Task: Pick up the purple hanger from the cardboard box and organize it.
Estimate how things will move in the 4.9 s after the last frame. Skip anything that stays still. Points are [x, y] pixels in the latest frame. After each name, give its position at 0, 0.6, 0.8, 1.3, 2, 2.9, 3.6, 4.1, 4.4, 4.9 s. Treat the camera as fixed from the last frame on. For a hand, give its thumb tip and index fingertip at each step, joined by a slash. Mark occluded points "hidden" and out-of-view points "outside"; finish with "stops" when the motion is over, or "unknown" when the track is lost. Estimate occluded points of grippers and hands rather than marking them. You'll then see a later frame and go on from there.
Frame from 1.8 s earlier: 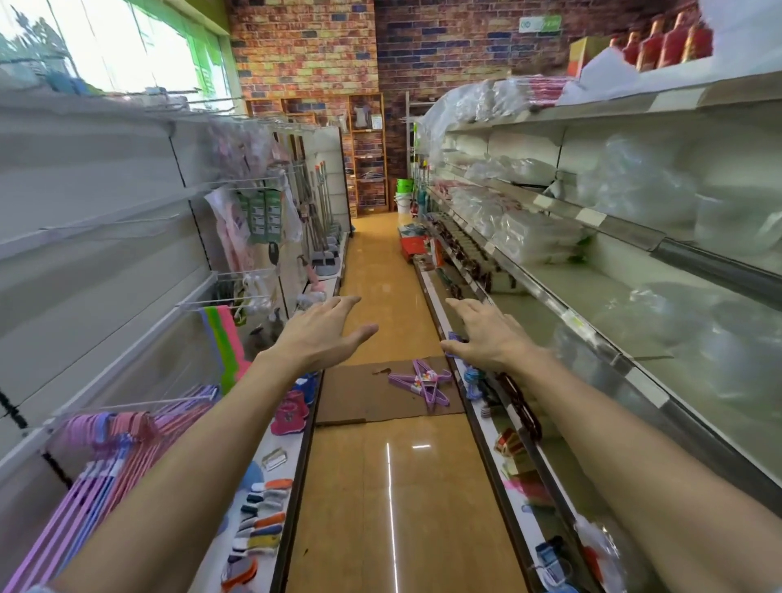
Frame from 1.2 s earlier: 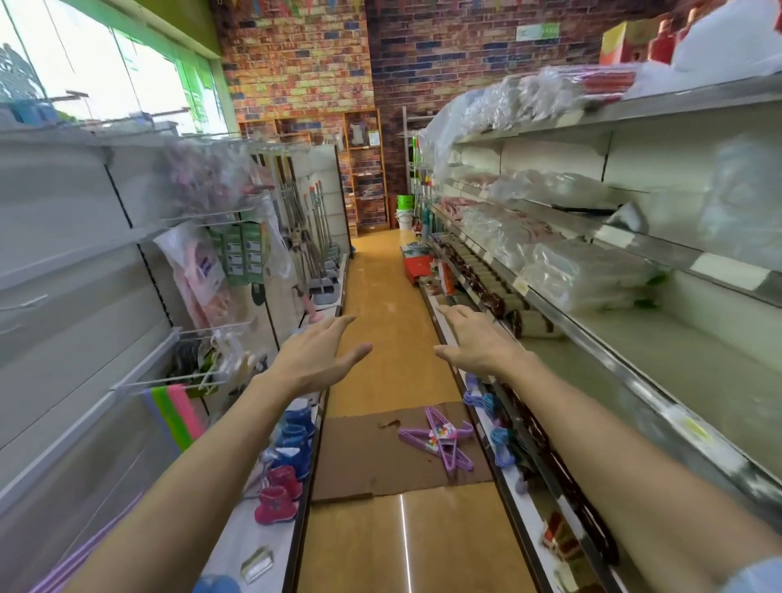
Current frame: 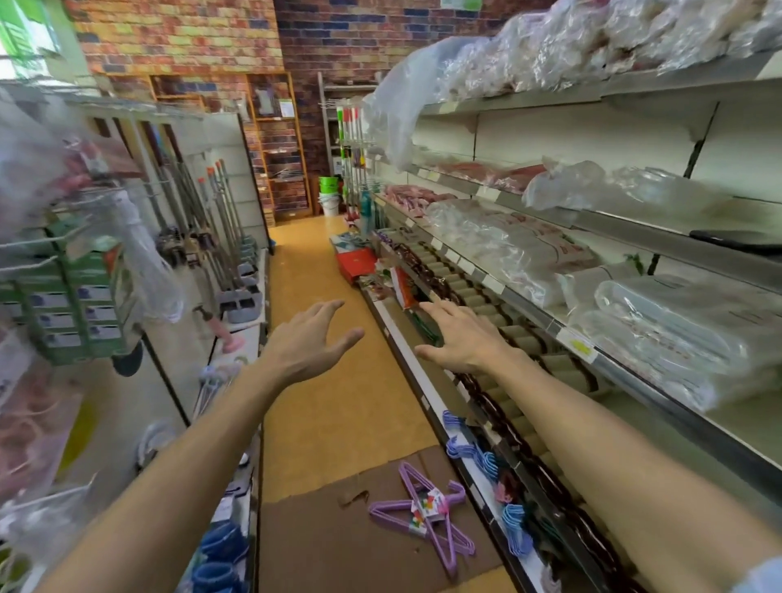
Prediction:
bundle of purple hangers: [433, 506] [433, 506] [433, 506] [433, 506] [433, 506] [432, 507] [430, 502] [411, 504] [398, 511] [363, 522]
left hand: [364, 328]/[341, 295] [366, 326]/[349, 311] [358, 348]/[345, 332] [361, 442]/[350, 424] [369, 496]/[360, 478] [389, 502]/[386, 493] [399, 513]/[401, 508] [403, 515]/[406, 519] [406, 522]/[408, 524] [370, 533]/[371, 527]
right hand: [412, 346]/[420, 297] [397, 342]/[404, 312] [387, 361]/[394, 333] [385, 435]/[390, 409] [395, 489]/[398, 465] [438, 519]/[447, 510] [443, 527]/[441, 530] [412, 525]/[419, 520] [396, 534]/[404, 529] [372, 558]/[372, 551]

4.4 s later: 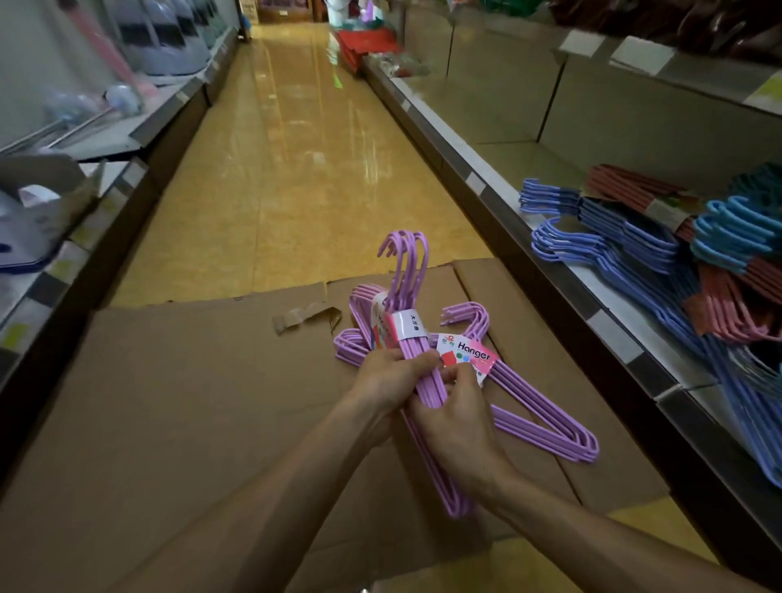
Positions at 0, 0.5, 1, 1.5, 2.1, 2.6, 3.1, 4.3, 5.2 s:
bundle of purple hangers: [409, 342] [302, 357] [120, 389] [29, 442] [41, 443] [23, 438] outside stops
bundle of purple hangers: [470, 367] [470, 367] [470, 367] [470, 367] [470, 367] [470, 367] [470, 367] [454, 369] [323, 355]
left hand: [436, 362]/[441, 367] [318, 372]/[325, 360] [119, 409]/[143, 385] [41, 456]/[46, 444] [23, 466]/[4, 470] [37, 449]/[10, 422] [205, 390]/[214, 376] [354, 365]/[360, 366] [341, 283]/[325, 279]
right hand: [403, 387]/[428, 377] [305, 448]/[318, 424] [68, 555]/[87, 537] outside [4, 570]/[1, 575] [73, 513]/[71, 521] [309, 415]/[310, 423] [511, 385]/[517, 382] [358, 368]/[369, 365]

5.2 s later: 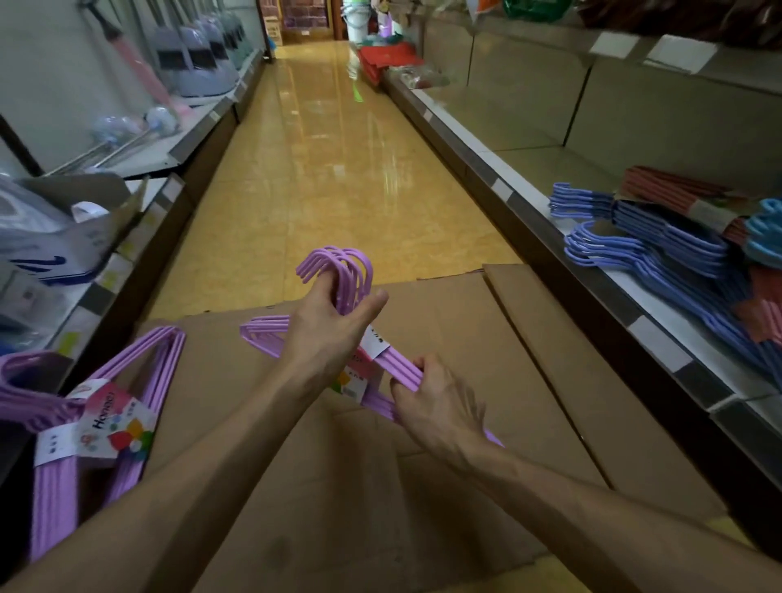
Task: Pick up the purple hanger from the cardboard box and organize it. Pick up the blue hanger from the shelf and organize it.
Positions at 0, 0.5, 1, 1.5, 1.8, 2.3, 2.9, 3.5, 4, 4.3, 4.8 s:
bundle of purple hangers: [362, 361] [273, 394] [163, 430] [116, 438] [103, 437] [99, 444] [115, 421] stops
bundle of blue hangers with pink band: [766, 232] [766, 232] [766, 232] [766, 232] [766, 232] [766, 232] [766, 232] [766, 232] [766, 232] outside outside
left hand: [381, 289]/[363, 285] [278, 294]/[279, 285] [165, 326]/[178, 311] [48, 355]/[45, 330] [3, 360]/outside [18, 357]/[22, 335] [173, 325]/[181, 312] [511, 286]/[523, 280] outside outside outside
right hand: [395, 375]/[406, 371] [255, 435]/[273, 425] [134, 488]/[145, 460] [91, 487]/[102, 460] [87, 483]/[95, 463] [70, 493]/[90, 471] [263, 370]/[274, 372] [639, 329]/[626, 329] outside outside outside

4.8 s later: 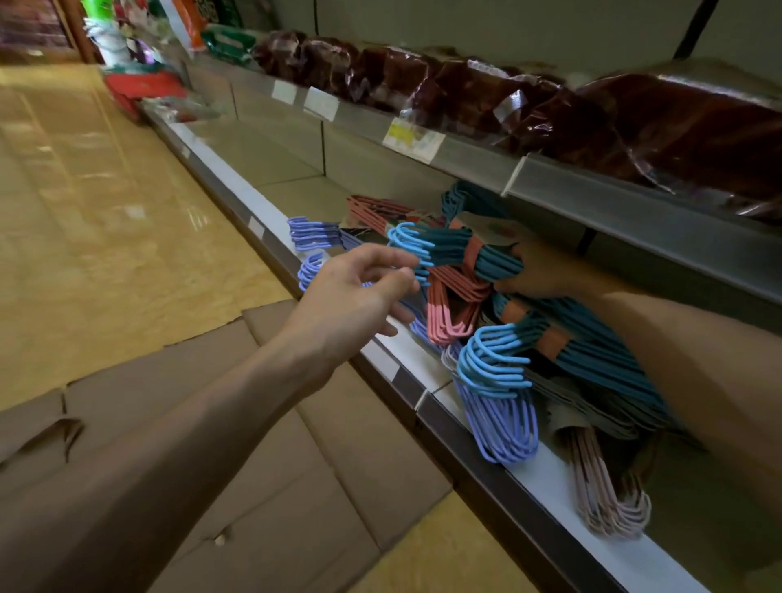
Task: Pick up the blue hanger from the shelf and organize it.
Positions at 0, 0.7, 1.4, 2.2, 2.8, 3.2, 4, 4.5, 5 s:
bundle of blue hangers with pink band: [479, 245] [411, 248] [122, 347] outside outside outside outside outside outside
left hand: [405, 272]/[418, 263] [300, 251]/[318, 236] [60, 401]/[70, 335] outside outside outside outside outside outside
right hand: [490, 288]/[500, 256] [451, 289]/[435, 271] [243, 370]/[230, 368] [137, 326]/[157, 332] outside outside outside outside outside

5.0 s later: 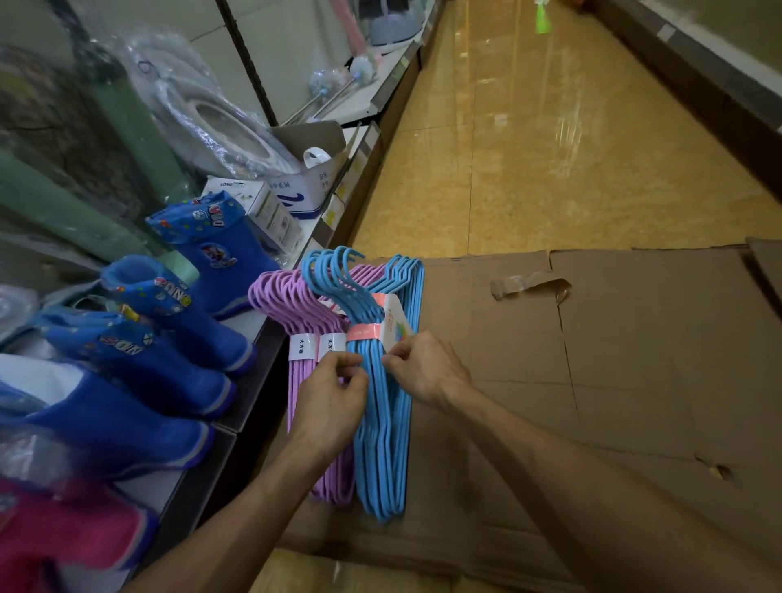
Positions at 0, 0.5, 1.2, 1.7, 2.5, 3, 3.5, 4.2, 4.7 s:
left hand: [358, 367]/[359, 354] [532, 315]/[540, 317] outside unknown
right hand: [384, 353]/[386, 359] [606, 319]/[598, 325] outside unknown

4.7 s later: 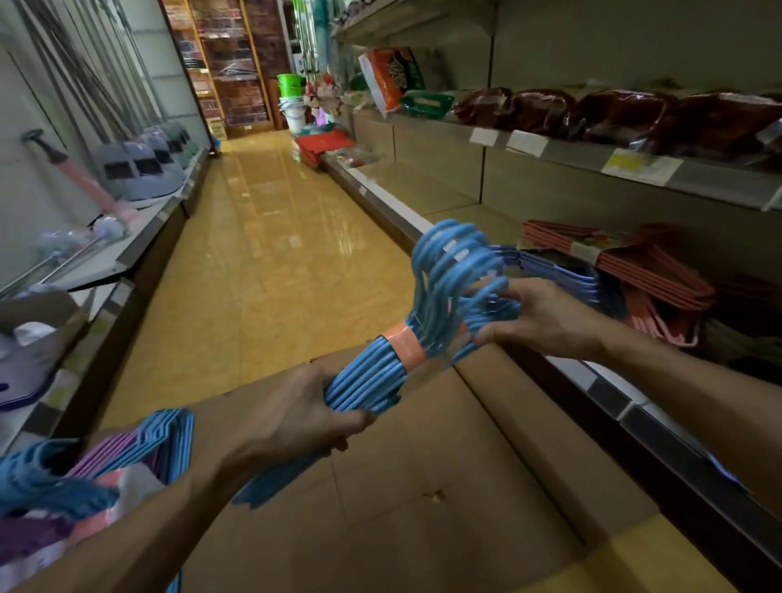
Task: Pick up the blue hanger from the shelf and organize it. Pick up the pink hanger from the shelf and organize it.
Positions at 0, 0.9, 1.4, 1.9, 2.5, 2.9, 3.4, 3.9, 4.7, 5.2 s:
bundle of blue hangers with orange band: [409, 348] [270, 417] [183, 466] [165, 492] [149, 503] [146, 496] [182, 490] hidden hidden hidden
left hand: [373, 414]/[368, 404] [302, 448]/[299, 465] [220, 496]/[222, 496] [202, 517]/[198, 515] [165, 562]/[160, 545] [155, 548]/[161, 526] [354, 483]/[364, 482] [530, 400]/[547, 400] [601, 323]/[610, 311] [602, 303]/[611, 295]
right hand: [474, 338]/[456, 302] [277, 419]/[288, 429] [197, 482]/[205, 477] [184, 513]/[193, 498] [168, 530]/[178, 515] [191, 505]/[201, 501] [396, 412]/[401, 417] [609, 366]/[613, 373] [656, 277]/[672, 282] [671, 263]/[669, 262]

